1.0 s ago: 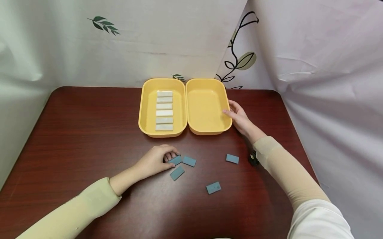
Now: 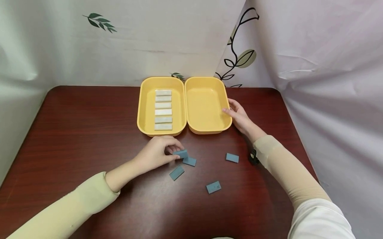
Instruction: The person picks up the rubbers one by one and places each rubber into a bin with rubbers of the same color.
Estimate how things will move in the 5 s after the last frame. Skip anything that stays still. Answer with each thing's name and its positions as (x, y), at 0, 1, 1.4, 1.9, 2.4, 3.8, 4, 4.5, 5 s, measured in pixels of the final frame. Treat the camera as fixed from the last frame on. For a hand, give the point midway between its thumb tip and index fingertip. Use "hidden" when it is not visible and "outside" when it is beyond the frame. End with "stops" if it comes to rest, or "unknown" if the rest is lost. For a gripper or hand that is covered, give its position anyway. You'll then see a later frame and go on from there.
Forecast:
blue-gray rectangular rubber: (181, 155) (185, 119) (190, 109) (194, 97) (199, 86) (203, 91) (205, 93) stops
left hand: (178, 155) (182, 118) (187, 107) (191, 94) (196, 83) (200, 88) (201, 89) stops

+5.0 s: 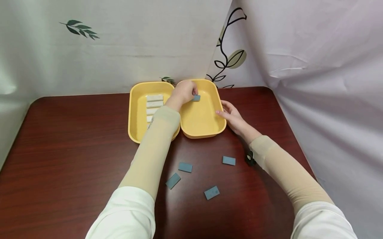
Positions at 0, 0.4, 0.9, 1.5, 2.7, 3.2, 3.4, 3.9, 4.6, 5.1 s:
left hand: (192, 95) (192, 95) (191, 95) (192, 94) (191, 88) (182, 97) (180, 105) (175, 129) (166, 160) (169, 174)

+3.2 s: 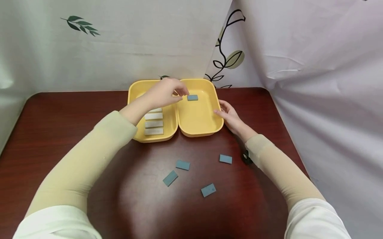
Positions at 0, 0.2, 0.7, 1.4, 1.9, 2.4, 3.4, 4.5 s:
left hand: (181, 95) (179, 103) (173, 127) (163, 157) (167, 171) (166, 175) (167, 179) (168, 185)

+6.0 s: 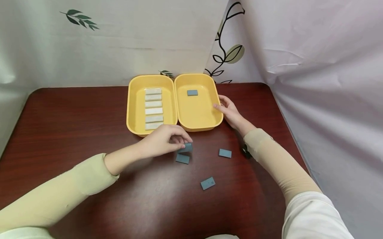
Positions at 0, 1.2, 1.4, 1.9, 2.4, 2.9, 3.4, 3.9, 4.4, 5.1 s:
blue-gray rectangular rubber: (185, 148) (194, 110) (197, 108) (199, 103) (197, 98) stops
left hand: (185, 146) (194, 107) (197, 105) (199, 99) (196, 94) (194, 94) (192, 96) stops

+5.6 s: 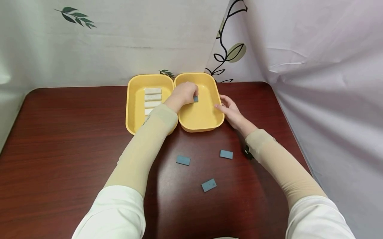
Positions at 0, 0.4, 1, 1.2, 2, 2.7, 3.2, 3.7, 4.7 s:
left hand: (192, 97) (193, 98) (194, 98) (194, 98) (193, 94) (186, 92) (185, 103) (180, 128) (184, 161)

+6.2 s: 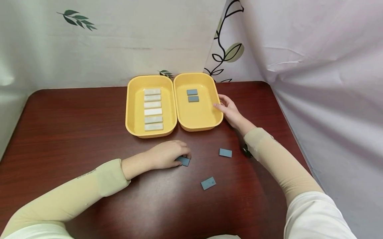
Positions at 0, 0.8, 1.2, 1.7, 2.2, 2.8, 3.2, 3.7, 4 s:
blue-gray rectangular rubber: (184, 161) (186, 162) (189, 153) (193, 133) (194, 114) (194, 100) (193, 97) (195, 101) (195, 103)
left hand: (181, 163) (184, 165) (187, 156) (192, 133) (193, 112) (193, 99) (192, 94) (194, 98) (193, 100)

